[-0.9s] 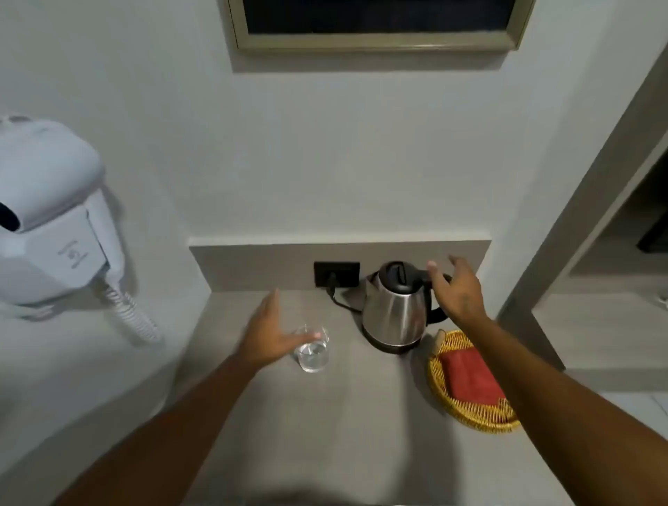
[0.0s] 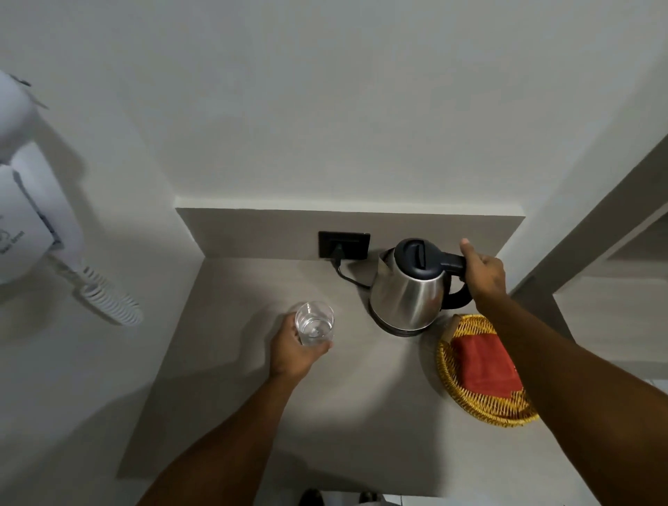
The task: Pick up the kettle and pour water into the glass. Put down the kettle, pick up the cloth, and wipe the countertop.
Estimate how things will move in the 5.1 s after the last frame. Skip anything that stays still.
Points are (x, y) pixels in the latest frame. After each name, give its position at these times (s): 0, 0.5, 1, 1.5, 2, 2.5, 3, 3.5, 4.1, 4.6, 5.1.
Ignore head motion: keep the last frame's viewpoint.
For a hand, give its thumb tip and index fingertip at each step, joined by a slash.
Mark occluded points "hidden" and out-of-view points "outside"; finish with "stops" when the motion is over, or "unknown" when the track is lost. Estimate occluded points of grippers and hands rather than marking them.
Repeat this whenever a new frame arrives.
stainless steel kettle: (410, 287) (387, 278) (364, 283) (344, 285) (346, 275) (346, 269) (349, 271) (365, 283) (403, 282) (406, 287) (410, 288)
red cloth: (486, 364) (486, 364) (486, 364) (486, 364) (486, 364) (486, 364) (486, 364) (486, 364) (486, 364) (486, 364) (477, 349)
right hand: (465, 242)/(459, 269) (390, 211)/(399, 236) (328, 232)/(353, 243) (294, 246)/(325, 251) (295, 237)/(323, 242) (293, 228)/(322, 233) (300, 230)/(330, 234) (382, 218)/(387, 239) (461, 247)/(452, 261) (465, 259)/(459, 276) (452, 359)/(478, 340)

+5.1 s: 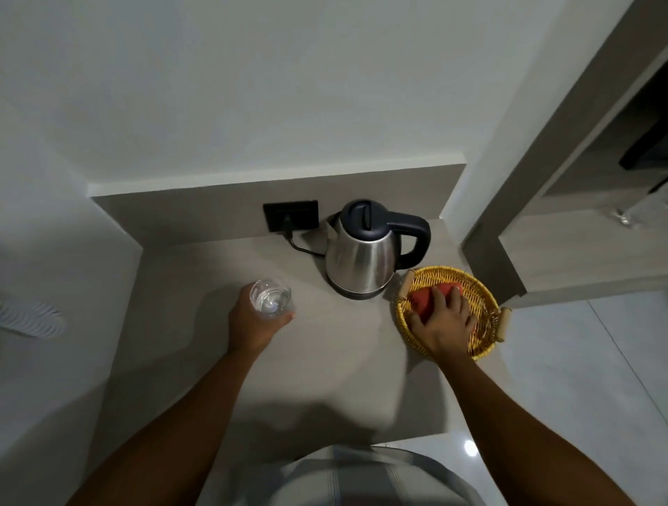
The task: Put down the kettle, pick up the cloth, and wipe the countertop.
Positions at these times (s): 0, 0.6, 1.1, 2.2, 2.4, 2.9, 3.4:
clear drinking glass: (270, 299) (267, 294) (244, 285) (253, 294) (266, 298) (263, 307) (264, 309)
red cloth: (433, 299) (425, 280) (275, 331) (303, 325) (328, 325) (440, 301) (450, 325)
left hand: (295, 314)/(266, 289) (292, 309)/(263, 284) (271, 299)/(237, 273) (278, 313)/(248, 283) (288, 316)/(259, 286) (288, 320)/(262, 298) (288, 331)/(261, 305)
right hand: (411, 312)/(434, 291) (415, 296)/(427, 266) (260, 359)/(255, 331) (302, 346)/(297, 319) (318, 340)/(320, 313) (422, 306)/(438, 289) (397, 295)/(419, 273)

